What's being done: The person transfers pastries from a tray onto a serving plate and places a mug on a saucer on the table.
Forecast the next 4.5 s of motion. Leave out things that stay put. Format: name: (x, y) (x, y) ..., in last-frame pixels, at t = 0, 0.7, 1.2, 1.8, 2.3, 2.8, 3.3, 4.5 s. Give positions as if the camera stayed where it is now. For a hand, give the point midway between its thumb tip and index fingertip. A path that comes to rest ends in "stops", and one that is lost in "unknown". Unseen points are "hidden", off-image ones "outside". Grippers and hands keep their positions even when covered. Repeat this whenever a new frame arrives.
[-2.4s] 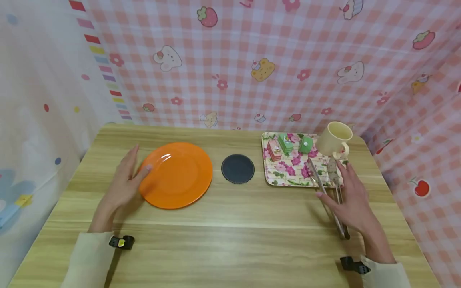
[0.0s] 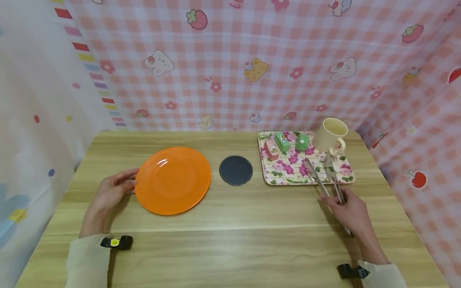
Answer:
metal tongs: (328, 189) (328, 187) (319, 179) (310, 177) (304, 174) (298, 172) (291, 168) (288, 168)
right hand: (322, 193) (323, 187) (316, 183) (307, 185) (303, 186) (296, 185) (289, 174) (287, 176)

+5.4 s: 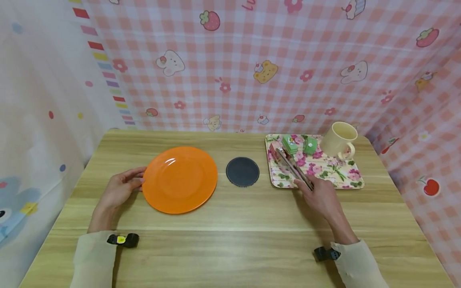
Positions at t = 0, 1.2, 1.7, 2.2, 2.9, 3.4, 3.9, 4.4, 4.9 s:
metal tongs: (295, 170) (280, 171) (270, 172) (259, 173) (247, 174) (240, 175) (232, 176) (222, 177) (216, 178)
pink cake slice: (277, 150) (257, 150) (247, 152) (237, 155) (225, 157) (217, 159) (209, 160) (199, 161) (194, 163)
right hand: (294, 178) (279, 177) (269, 180) (260, 180) (249, 183) (242, 184) (235, 184) (227, 188) (222, 188)

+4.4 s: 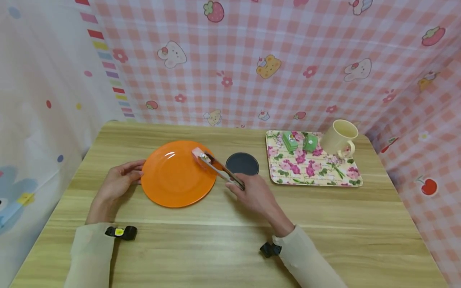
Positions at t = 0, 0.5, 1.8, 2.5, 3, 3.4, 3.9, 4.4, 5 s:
metal tongs: (223, 172) (216, 173) (215, 173) (220, 173) (228, 170) (237, 164) (250, 159) (258, 157) (275, 157)
right hand: (227, 183) (221, 184) (220, 183) (225, 181) (231, 177) (240, 173) (250, 168) (256, 164) (272, 162)

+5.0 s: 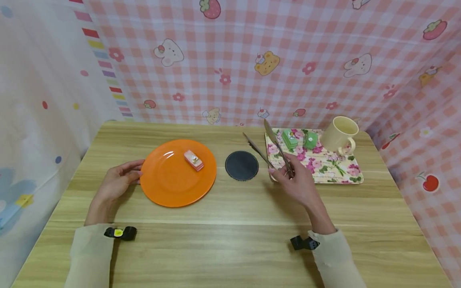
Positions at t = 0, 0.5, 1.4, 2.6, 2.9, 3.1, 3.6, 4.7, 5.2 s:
metal tongs: (274, 155) (290, 152) (304, 155) (303, 154) (303, 154) (303, 154) (303, 154) (287, 156) (279, 157)
green cake slice: (290, 139) (290, 139) (290, 139) (290, 140) (290, 140) (289, 139) (288, 137) (271, 136) (261, 138)
right hand: (272, 160) (289, 158) (303, 161) (301, 163) (301, 163) (302, 163) (301, 163) (287, 165) (279, 167)

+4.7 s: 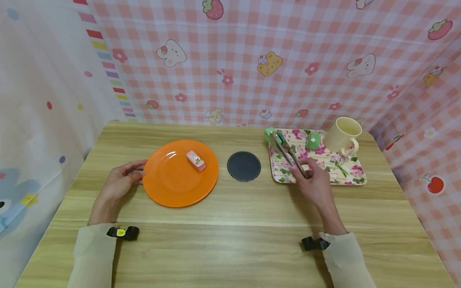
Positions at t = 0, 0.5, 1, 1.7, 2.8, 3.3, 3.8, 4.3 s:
metal tongs: (290, 157) (281, 158) (270, 162) (251, 167) (219, 170) (205, 174) (197, 175) (196, 175)
green cake slice: (273, 137) (263, 139) (250, 143) (227, 148) (195, 153) (181, 158) (175, 160) (176, 163)
right hand: (289, 166) (281, 168) (270, 172) (252, 175) (225, 180) (212, 183) (204, 182) (203, 184)

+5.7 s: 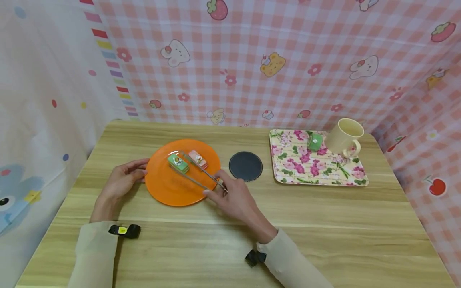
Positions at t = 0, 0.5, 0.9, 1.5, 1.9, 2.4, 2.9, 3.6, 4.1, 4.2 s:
metal tongs: (201, 174) (216, 167) (229, 160) (248, 153) (261, 146) (278, 143) (293, 143) (318, 143) (322, 147) (322, 147)
right hand: (209, 185) (222, 176) (232, 170) (249, 163) (262, 157) (278, 153) (291, 152) (313, 152) (318, 155) (319, 155)

